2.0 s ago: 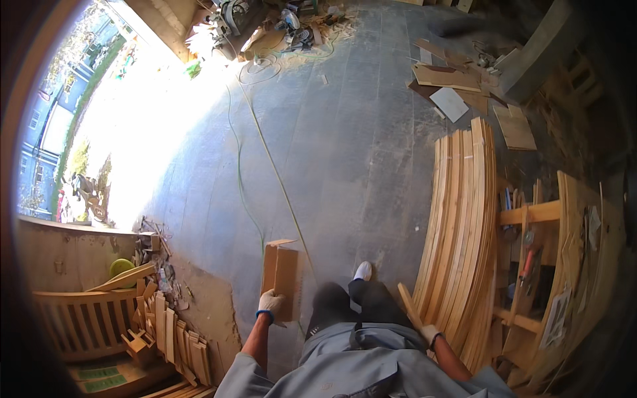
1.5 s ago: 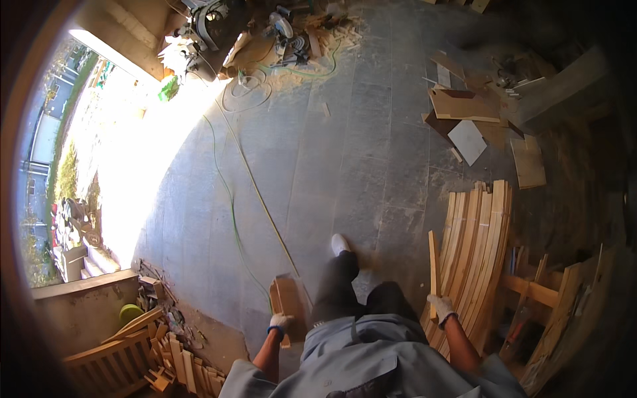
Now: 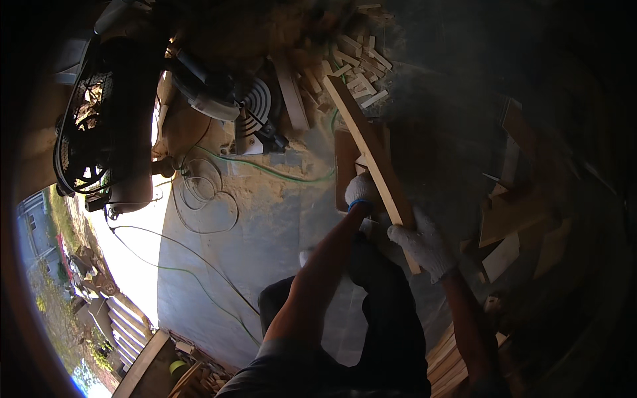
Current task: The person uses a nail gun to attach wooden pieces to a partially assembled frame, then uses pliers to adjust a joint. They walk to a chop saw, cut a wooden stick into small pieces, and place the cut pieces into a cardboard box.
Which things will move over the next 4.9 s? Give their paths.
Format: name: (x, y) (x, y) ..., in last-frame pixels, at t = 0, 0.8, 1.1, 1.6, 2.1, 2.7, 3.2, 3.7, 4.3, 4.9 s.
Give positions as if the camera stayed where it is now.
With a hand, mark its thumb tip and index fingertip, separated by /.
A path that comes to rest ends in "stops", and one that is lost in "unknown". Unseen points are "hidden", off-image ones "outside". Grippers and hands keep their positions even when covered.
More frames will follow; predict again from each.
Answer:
small open cardboard box: (358, 164) (379, 152) (353, 144) stops
long light wooden stick: (378, 167) (381, 96) (310, 90) (265, 167) (267, 186) (264, 182) (250, 182) (254, 202) (243, 178) (261, 205)
short angled wooden offcut: hidden (290, 76) (290, 76) (298, 69) (306, 78) (292, 64) hidden hidden hidden hidden
chop saw: (224, 98) (224, 98) (224, 98) (224, 98) (224, 98) (224, 98) (224, 98) (224, 98) (224, 98) (237, 84)
left hand: (379, 182)/(372, 182) (372, 170)/(376, 163) (326, 113)/(332, 114) (260, 199)/(259, 201) (259, 216)/(258, 219) (251, 204)/(254, 210) (240, 205)/(242, 213) (245, 236)/(251, 241) (239, 202)/(242, 208) (195, 137)/(193, 127)
right hand: (393, 231)/(398, 216) (388, 146)/(394, 138) (327, 132)/(332, 123) (321, 65)/(328, 50) (337, 73)/(335, 82) (317, 58)/(316, 64) (246, 76)/(246, 73) (271, 140)/(272, 142) (192, 51)/(197, 50) (197, 65)/(204, 60)

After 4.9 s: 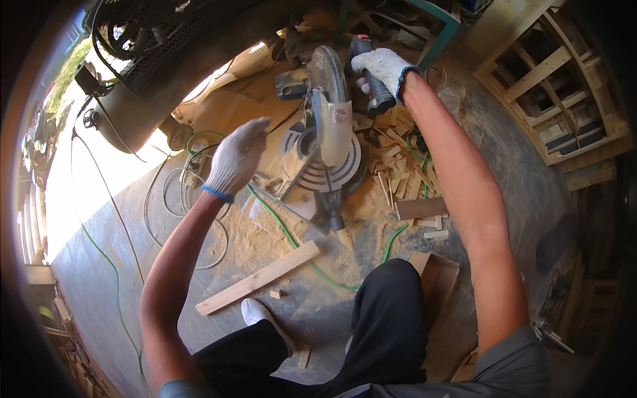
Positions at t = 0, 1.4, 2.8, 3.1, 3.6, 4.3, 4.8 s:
long light wooden stick: (259, 279) (259, 279) (258, 279) (259, 281) (272, 282) (282, 223) (280, 225)
chop saw: (328, 124) (335, 143) (336, 135) (336, 137) (339, 134) (338, 137) (341, 141)
left hand: (264, 137)/(267, 123) (364, 73)/(377, 59) (246, 296)/(237, 278) (240, 299)/(231, 281) (256, 313)/(242, 295) (280, 246)/(266, 236) (278, 243)/(266, 237)
right hand: (351, 66)/(356, 69) (358, 78)/(352, 83) (367, 79)/(373, 84) (368, 81)/(370, 83) (368, 78)/(373, 81) (366, 85)/(375, 94) (374, 98)/(377, 105)

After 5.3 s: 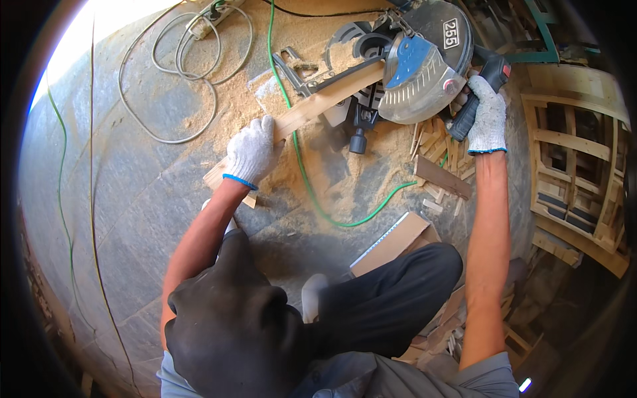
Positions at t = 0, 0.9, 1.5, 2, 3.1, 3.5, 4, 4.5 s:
long light wooden stick: (295, 118) (296, 117) (293, 121) (321, 156) (262, 157) (271, 149) (298, 116) (306, 110)
chop saw: (409, 75) (404, 81) (395, 81) (417, 61) (415, 65) stops
left hand: (279, 143)/(268, 123) (277, 142)/(266, 119) (280, 139)/(270, 125) (307, 165)/(305, 146) (233, 171)/(235, 172) (235, 203)/(228, 172) (271, 147)/(282, 117) (279, 140)/(290, 111)
right hand: (472, 74)/(469, 82) (458, 89)/(455, 89) (435, 105)/(432, 110) (482, 51)/(481, 61) (480, 53)/(481, 64) (479, 56)/(478, 64) (482, 59)/(481, 71) (481, 61)/(479, 72)

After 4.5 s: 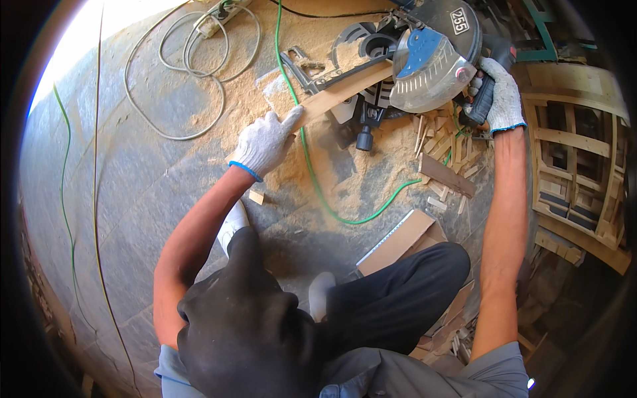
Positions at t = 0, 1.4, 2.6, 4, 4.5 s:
long light wooden stick: (317, 105) (314, 106) (302, 146) (321, 104) (324, 102)
chop saw: (419, 67) (405, 80) (424, 62) (420, 65) (420, 66)
left hand: (288, 137)/(299, 108) (287, 136)/(298, 108) (274, 159)/(277, 166) (302, 129)/(295, 99) (293, 133)/(306, 108)
right hand: (482, 59)/(481, 70) (448, 92)/(446, 95) (487, 52)/(487, 64) (485, 54)/(484, 66) (485, 57)/(483, 67)

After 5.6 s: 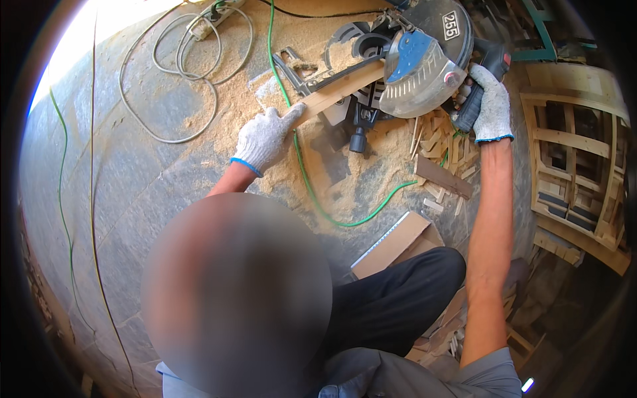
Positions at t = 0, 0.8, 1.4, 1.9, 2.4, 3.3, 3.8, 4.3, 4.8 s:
long light wooden stick: (317, 102) (311, 107) (322, 145) (306, 139) (314, 113) (325, 97) (324, 97) (324, 98) (334, 138)
chop saw: (411, 71) (407, 74) (423, 59) (423, 62) (418, 61) (415, 66) (411, 69) (394, 86) (412, 62)
left hand: (288, 132)/(302, 106) (290, 130)/(290, 100) (296, 170)/(292, 148) (280, 157)/(281, 148) (280, 148)/(296, 119) (295, 127)/(308, 101) (294, 127)/(307, 102) (296, 128)/(307, 102) (307, 162)/(314, 135)
right hand: (472, 66)/(472, 77) (463, 79)/(459, 87) (491, 44)/(491, 58) (488, 50)/(489, 63) (484, 50)/(485, 63) (479, 57)/(478, 67) (473, 66)/(471, 76) (434, 104)/(433, 110) (479, 53)/(479, 65)

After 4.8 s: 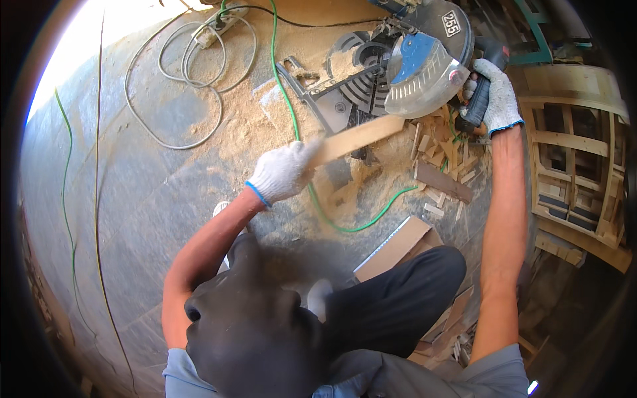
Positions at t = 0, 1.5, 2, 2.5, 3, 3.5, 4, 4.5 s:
long light wooden stick: (338, 145) (332, 105) (334, 102) (334, 102) (334, 101) (335, 101) (358, 151) (313, 131)
chop saw: (412, 71) (414, 75) (412, 76) (411, 78) (409, 80) (394, 94) (413, 77) (410, 77)
left hand: (312, 168)/(319, 142) (302, 134)/(316, 108) (304, 133)/(320, 106) (305, 131)/(320, 106) (307, 130)/(321, 105) (308, 130)/(320, 104) (330, 168)/(343, 146) (277, 136)/(283, 142)
right hand: (476, 60)/(476, 71) (475, 67)/(475, 77) (474, 70)/(473, 78) (471, 75)/(469, 80) (467, 77)/(466, 86) (431, 110)/(429, 116) (473, 71)/(472, 79) (470, 71)/(469, 78)

